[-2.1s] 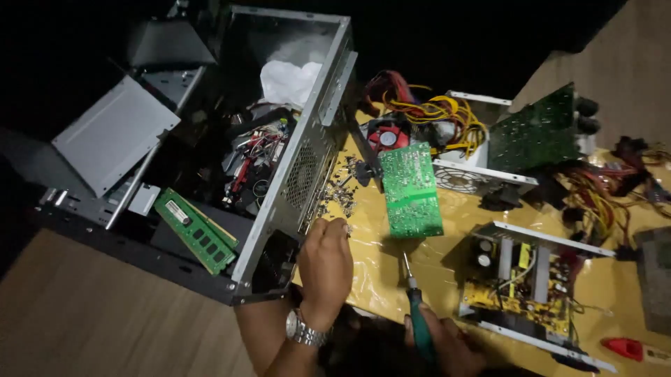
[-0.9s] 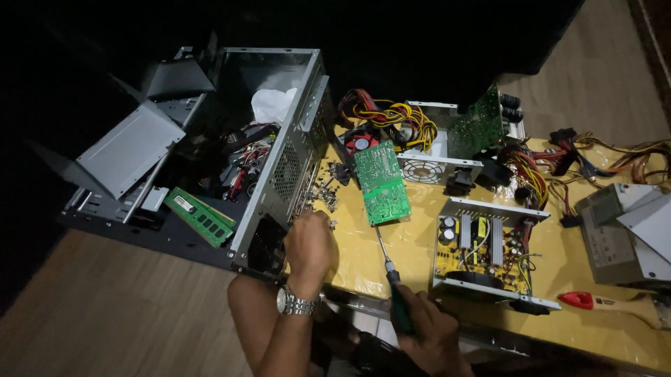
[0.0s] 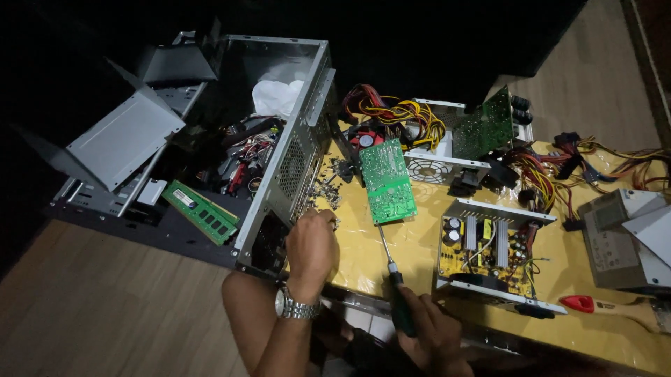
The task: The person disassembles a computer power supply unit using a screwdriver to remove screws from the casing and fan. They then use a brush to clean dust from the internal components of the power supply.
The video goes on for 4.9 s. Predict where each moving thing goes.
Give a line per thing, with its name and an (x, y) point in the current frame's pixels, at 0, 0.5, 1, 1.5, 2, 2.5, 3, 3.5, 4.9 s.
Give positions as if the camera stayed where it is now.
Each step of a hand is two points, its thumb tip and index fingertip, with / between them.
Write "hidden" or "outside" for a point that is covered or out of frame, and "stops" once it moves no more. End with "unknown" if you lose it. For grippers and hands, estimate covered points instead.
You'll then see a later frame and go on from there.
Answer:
green-handled screwdriver: (396, 283) (397, 283) (422, 314) (427, 310) (449, 334) (455, 338) (457, 341) outside outside
open power supply with yellow board and red fan: (493, 257) (493, 257) (493, 257) (493, 257) (493, 257) (493, 257) (493, 257) (501, 251) (503, 243)
small metal screw: hidden hidden (347, 241) (366, 249) (387, 258) (399, 268) (405, 275) hidden (603, 304)
left hand: (326, 228)/(334, 217) (330, 219)/(329, 215) (340, 241)/(343, 235) (366, 250)/(365, 242) (382, 261)/(383, 251) (391, 269)/(392, 254) (400, 278)/(401, 263) (516, 322)/(524, 286) (580, 299)/(563, 290)
right hand: (399, 318)/(403, 288) (395, 318)/(404, 288) (429, 343)/(425, 325) (434, 343)/(440, 319) (459, 363)/(466, 335) (465, 366)/(466, 342) (476, 367)/(464, 343) outside outside

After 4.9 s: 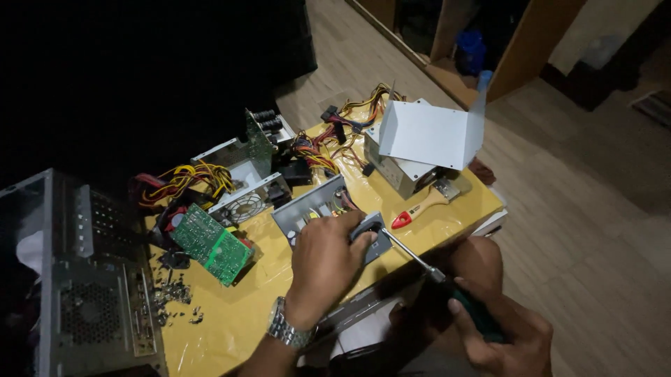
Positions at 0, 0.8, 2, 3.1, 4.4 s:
green-handled screwdriver: (447, 284) (451, 283) (431, 221) hidden (345, 150)
open power supply with yellow board and red fan: (330, 225) (330, 234) (341, 241) (336, 233) (334, 216)
left hand: (375, 237)/(363, 240) (387, 245)/(379, 234) (373, 217)/(342, 230) (352, 214)/(342, 212) (336, 200)/(333, 179)
right hand: (451, 303)/(459, 281) (457, 311)/(465, 281) (445, 251)/(445, 217) (421, 183)/(375, 166) (350, 145)/(330, 85)

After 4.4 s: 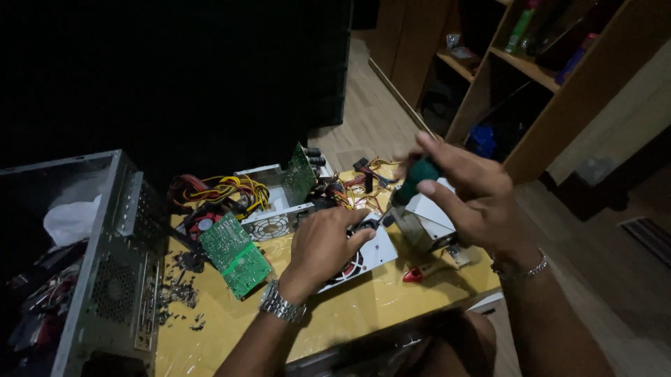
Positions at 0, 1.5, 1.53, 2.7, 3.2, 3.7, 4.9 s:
green-handled screwdriver: (409, 188) (412, 193) (412, 194) (417, 190) (429, 203) (431, 216) (413, 207)
left hand: (370, 234)/(368, 217) (378, 241)/(373, 217) (378, 241)/(373, 216) (370, 239)/(368, 226) (370, 240)/(369, 228) stops
right hand: (411, 186)/(413, 138) (422, 195)/(424, 151) (417, 196)/(425, 156) (403, 186)/(430, 149) (409, 202)/(440, 171) (400, 202)/(453, 200) (386, 200)/(444, 200)

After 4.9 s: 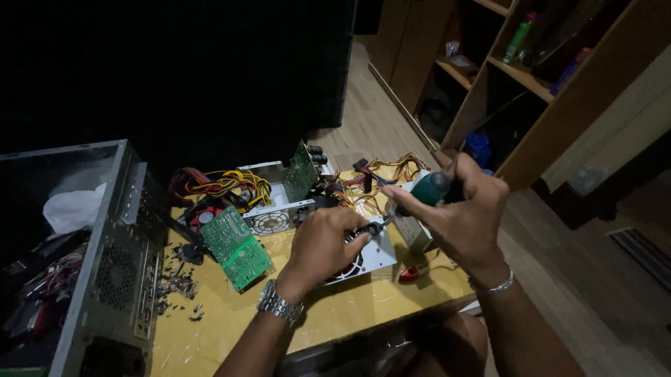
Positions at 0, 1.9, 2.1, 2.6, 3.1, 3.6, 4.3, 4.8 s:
green-handled screwdriver: (415, 199) hidden (408, 264) (412, 266) (411, 267) (408, 266) (440, 259) (488, 237)
small metal screw: hidden hidden hidden hidden hidden hidden (357, 242) (370, 248)
left hand: (370, 236)/(367, 226) (182, 312)/(179, 303) (175, 314)/(177, 305) (176, 319)/(182, 309) (179, 312)/(178, 292) (180, 300)/(186, 300) (356, 245)/(358, 242) (366, 252)/(360, 239)

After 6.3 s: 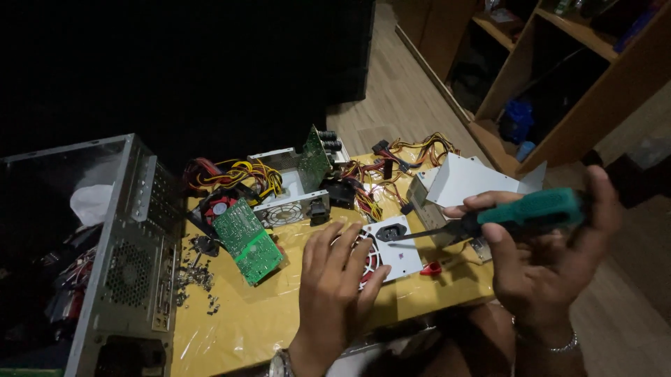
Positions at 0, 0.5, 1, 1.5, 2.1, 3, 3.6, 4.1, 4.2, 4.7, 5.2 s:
green-handled screwdriver: (482, 223) (459, 215) (444, 211) (417, 197) (412, 188) (404, 187) (392, 184) (395, 183) (394, 180) (393, 185) (403, 180)
small metal screw: (389, 242) (381, 234) stops
left hand: (386, 264)/(368, 243) (386, 263)/(373, 238) (385, 265)/(373, 239) (387, 262)/(374, 237) (379, 244)/(369, 213) (377, 229)/(379, 224) (378, 224)/(377, 223) stops
right hand: (490, 223)/(582, 171) (461, 223)/(528, 171) (442, 224)/(497, 167) (400, 215)/(438, 161) (417, 190)/(427, 142) (391, 189)/(402, 141) (387, 173)/(385, 120) (376, 176)/(383, 134) (383, 170)/(384, 116) (385, 173)/(379, 128) (378, 167)/(397, 127)

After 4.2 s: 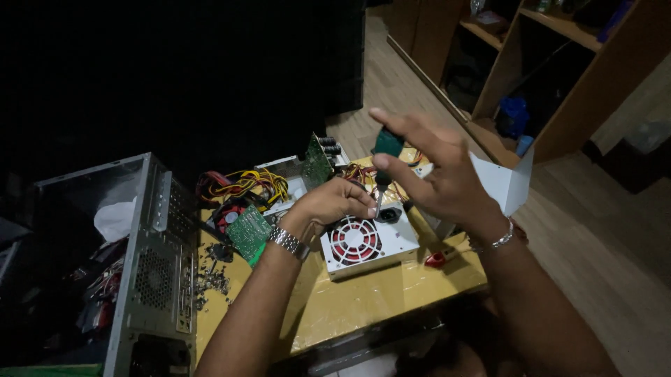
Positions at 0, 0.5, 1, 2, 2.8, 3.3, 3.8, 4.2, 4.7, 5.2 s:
green-handled screwdriver: (385, 168) (384, 171) (393, 167) (407, 209) (404, 204) (412, 203) (405, 209) (425, 210) (532, 231) (473, 247)
open power supply with yellow board and red fan: (367, 240) (366, 239) (368, 240) (374, 253) (373, 255) (374, 256) (375, 257) (376, 259) (375, 261) (383, 266)
left hand: (376, 215)/(377, 211) (376, 217)/(376, 212) (376, 216)/(379, 214) (383, 226)/(384, 226) (382, 228)/(385, 226) (382, 229)/(386, 229) (383, 229)/(385, 228) (382, 230)/(385, 231) (385, 237)/(388, 233) (396, 253)/(395, 240)
right hand: (375, 159)/(371, 112) (376, 162)/(367, 123) (370, 158)/(383, 122) (398, 222)/(410, 179) (401, 216)/(403, 174) (391, 218)/(408, 183) (397, 223)/(399, 173) (386, 220)/(425, 184) (534, 218)/(587, 210) (481, 241)/(508, 233)

